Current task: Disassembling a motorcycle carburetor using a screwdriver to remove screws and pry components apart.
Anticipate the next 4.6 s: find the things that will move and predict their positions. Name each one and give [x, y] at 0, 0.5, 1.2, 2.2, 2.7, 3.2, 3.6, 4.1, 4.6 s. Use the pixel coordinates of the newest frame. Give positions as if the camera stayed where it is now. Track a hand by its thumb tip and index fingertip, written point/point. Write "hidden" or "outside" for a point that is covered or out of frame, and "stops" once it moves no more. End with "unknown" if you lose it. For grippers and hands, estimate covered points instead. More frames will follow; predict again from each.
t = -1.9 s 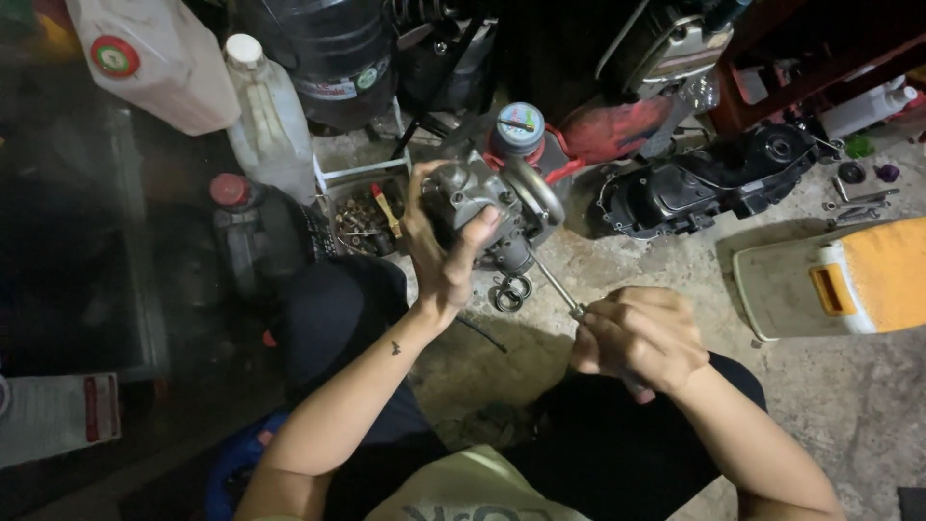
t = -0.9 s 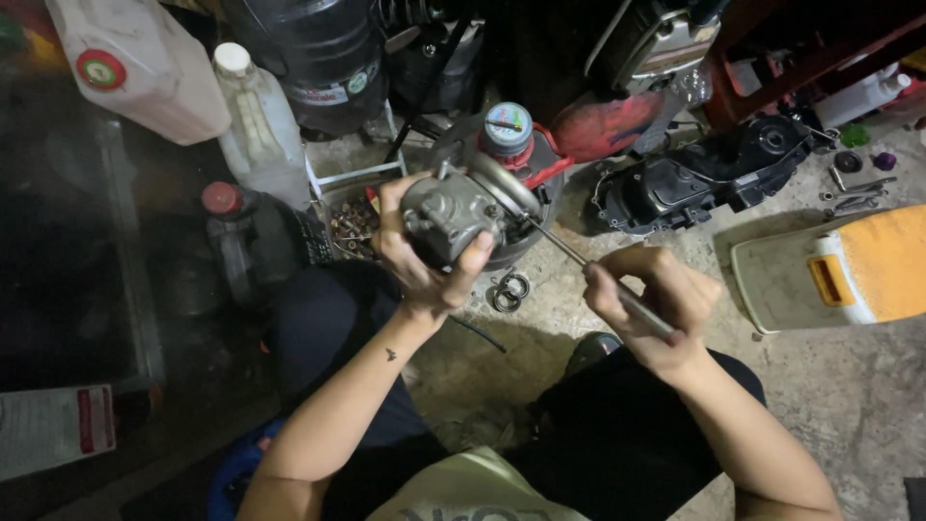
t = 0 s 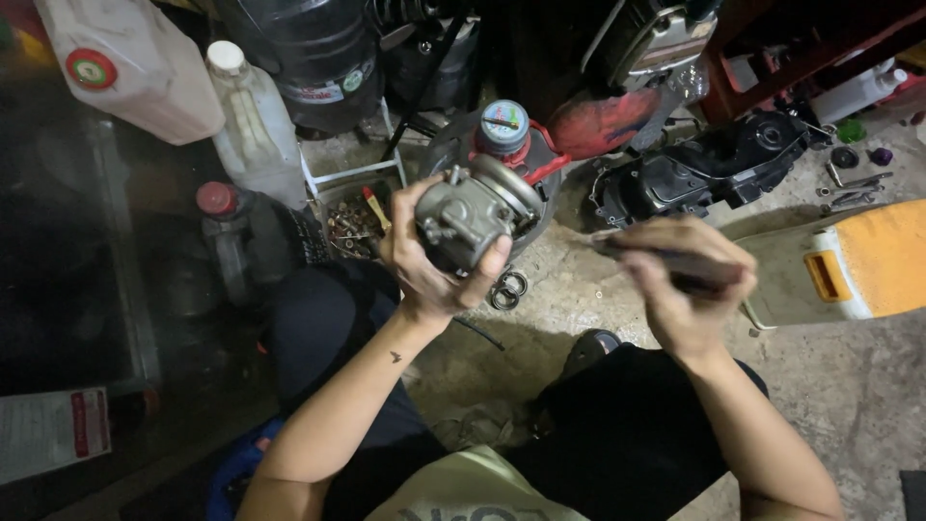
gray metal carburetor: [477, 214] [490, 237] [494, 234] [482, 211] [471, 204] [473, 205] [466, 200] [472, 204] [481, 212]
screwdriver with a dark red handle: [644, 256] [596, 318] [594, 310] [600, 285] [609, 250] [615, 238] [604, 236] [605, 234] [609, 255]
left hand: [504, 243]/[448, 189] [520, 271]/[458, 206] [523, 268]/[460, 200] [508, 225]/[455, 181] [497, 214]/[444, 177] [500, 214]/[451, 180] [495, 209]/[442, 176] [505, 215]/[450, 179] [515, 228]/[461, 188]
right hand: [631, 260]/[650, 253] [555, 330]/[557, 268] [568, 276]/[565, 255] [580, 276]/[590, 279] [584, 256]/[586, 249] [636, 251]/[592, 237] [623, 239]/[592, 210] [602, 249]/[590, 246] [592, 252]/[597, 249]

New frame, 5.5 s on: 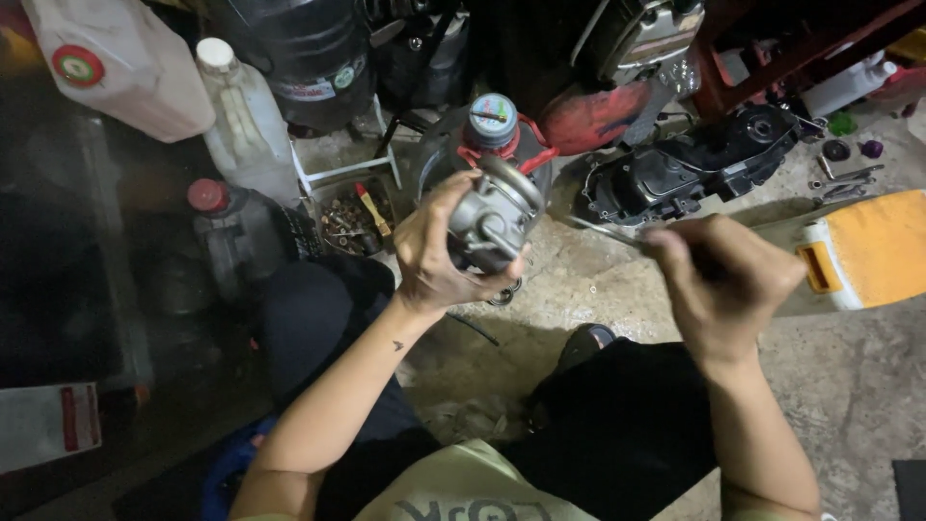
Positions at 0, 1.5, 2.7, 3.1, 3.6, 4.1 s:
gray metal carburetor: [492, 217] [496, 242] [501, 249] [494, 239] stops
screwdriver with a dark red handle: [651, 249] [594, 284] [603, 285] [592, 287] stops
left hand: [521, 261]/[461, 185] [498, 279]/[494, 220] [518, 298]/[502, 222] [505, 284]/[485, 218] [515, 294]/[490, 216] [506, 286]/[479, 213]
right hand: [649, 227]/[650, 246] [580, 290]/[597, 282] [589, 292]/[597, 286] [574, 301]/[592, 285] [574, 287]/[601, 290] [578, 295]/[590, 295]

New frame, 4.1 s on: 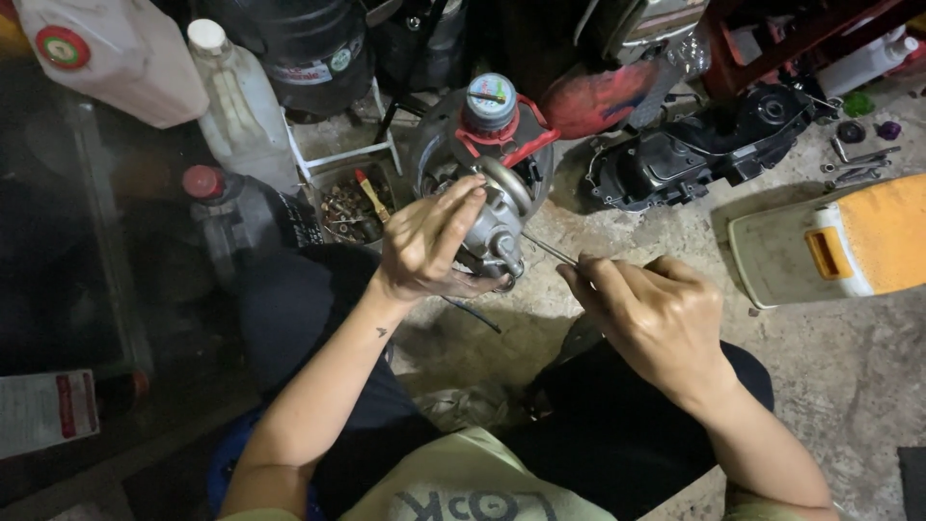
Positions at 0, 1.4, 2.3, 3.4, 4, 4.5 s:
gray metal carburetor: [488, 221] [482, 219] [496, 225] [465, 197] stops
screwdriver with a dark red handle: [587, 271] [584, 267] [598, 254] [565, 248] [548, 270] [546, 272]
left hand: [506, 272]/[478, 196] [500, 272]/[466, 191] [514, 269]/[490, 197] [465, 179]/[449, 167] [460, 172]/[448, 165] [468, 166]/[444, 148]
right hand: [580, 282]/[592, 282] [567, 269]/[570, 263] [590, 260]/[600, 256] [560, 255]/[562, 245] [544, 283]/[550, 268] [540, 284]/[544, 270]

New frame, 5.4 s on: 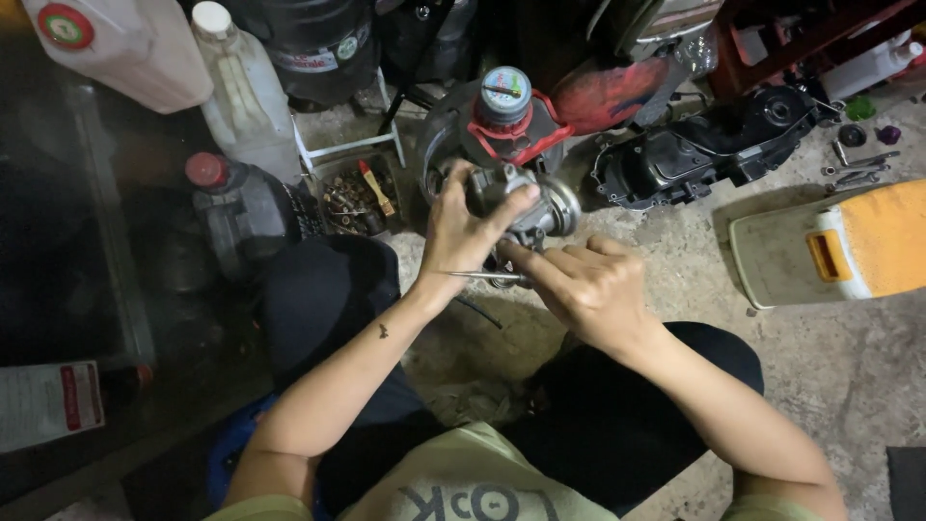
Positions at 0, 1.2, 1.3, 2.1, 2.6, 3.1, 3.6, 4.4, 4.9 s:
gray metal carburetor: [521, 207] [416, 167] [412, 162] [424, 160] [456, 162] stops
screwdriver with a dark red handle: [527, 278] [604, 135] [598, 127] [596, 106] [524, 290] [524, 280] [529, 263] [530, 249] [553, 238]
left hand: [544, 197]/[502, 175] [352, 121]/[390, 132] [346, 120]/[385, 129] [396, 114]/[389, 119] [464, 160]/[426, 125] [477, 160]/[434, 122] [487, 176]/[433, 126] [488, 168]/[431, 127] [491, 176]/[426, 126]
right hand: [535, 266]/[518, 254] [571, 137]/[585, 120] [563, 123]/[570, 110] [557, 101]/[563, 84] [517, 253]/[506, 243] [514, 260]/[514, 235] [524, 241]/[515, 221] [535, 229]/[522, 212] [533, 225]/[539, 222]

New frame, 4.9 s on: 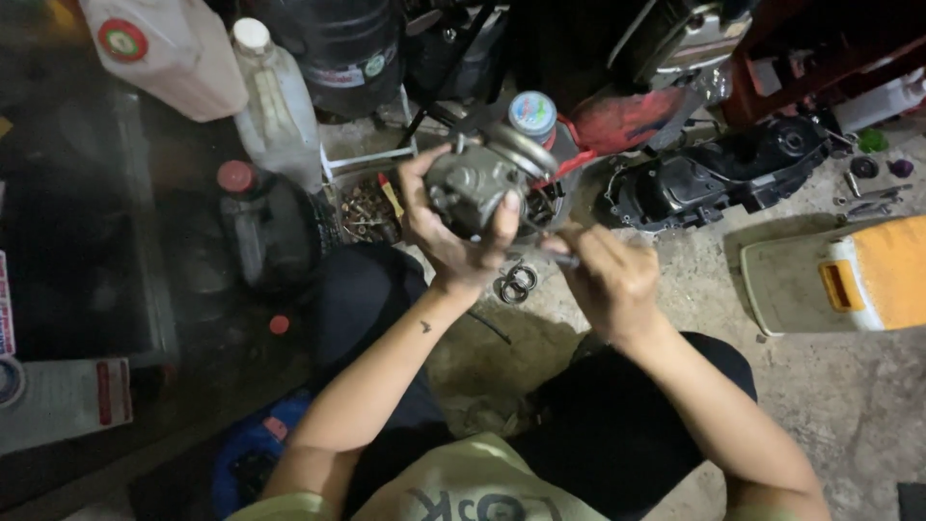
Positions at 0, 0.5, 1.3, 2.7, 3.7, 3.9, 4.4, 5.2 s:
gray metal carburetor: [488, 181] [496, 183] [492, 183] [504, 195] [500, 187] [509, 193] stops
screwdriver with a dark red handle: [570, 259] [572, 268] [565, 261] [569, 270] [559, 286] [571, 238] [570, 263] [574, 230]
left hand: [516, 200]/[454, 151] [525, 198]/[461, 153] [521, 196]/[459, 152] [540, 206]/[474, 154] [528, 206]/[465, 156] [539, 212]/[477, 160] [535, 207]/[473, 155] [537, 212]/[475, 164]
right hand: [551, 245]/[556, 243] [554, 236]/[542, 224] [554, 238]/[547, 228] [548, 242]/[564, 258] [556, 250]/[558, 244] [545, 236]/[556, 270] [543, 246]/[563, 265] [548, 234]/[537, 240]

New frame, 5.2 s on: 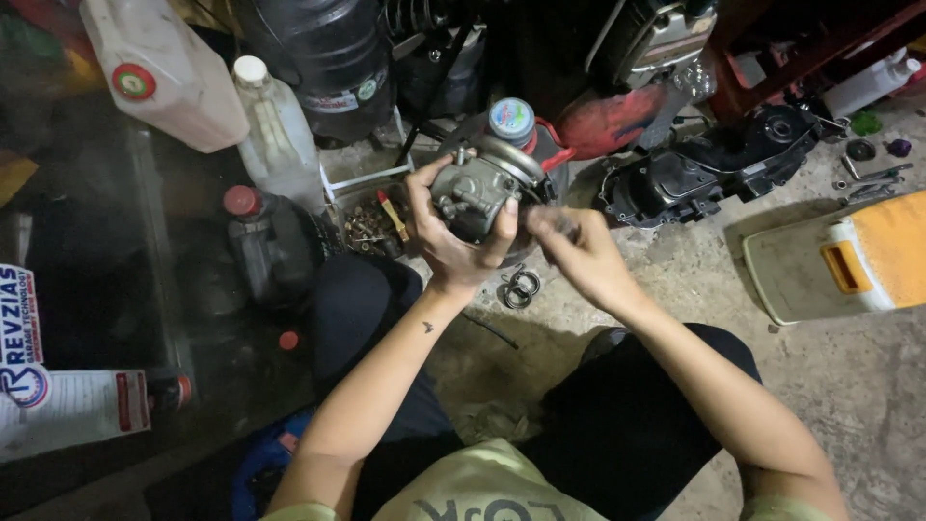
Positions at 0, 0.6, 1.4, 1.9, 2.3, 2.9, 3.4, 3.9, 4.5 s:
gray metal carburetor: [486, 190] [484, 190] [485, 190] [388, 172] [346, 182] [378, 182] [383, 179] [416, 191] [455, 188]
screwdriver with a dark red handle: [557, 223] [549, 229] [548, 249] [484, 328] [471, 306] [466, 288] hidden hidden hidden
thin dark blue brush: [491, 329] [491, 329] [491, 329] [491, 329] [491, 329] [491, 329] [488, 326] [486, 323] [528, 321]
left hand: [513, 202]/[454, 162] [514, 200]/[454, 162] [515, 203]/[454, 163] [331, 130]/[351, 144] [283, 149]/[320, 150] [322, 150]/[340, 155] [329, 147]/[349, 154] [383, 158]/[401, 163] [442, 151]/[433, 151]
right hand: [533, 228]/[523, 235] [528, 224]/[539, 246] [527, 231]/[527, 227] [482, 330]/[483, 335] [471, 305]/[472, 298] [470, 297]/[471, 279] [425, 269]/[432, 262] [481, 328]/[479, 312] [513, 325]/[521, 329]

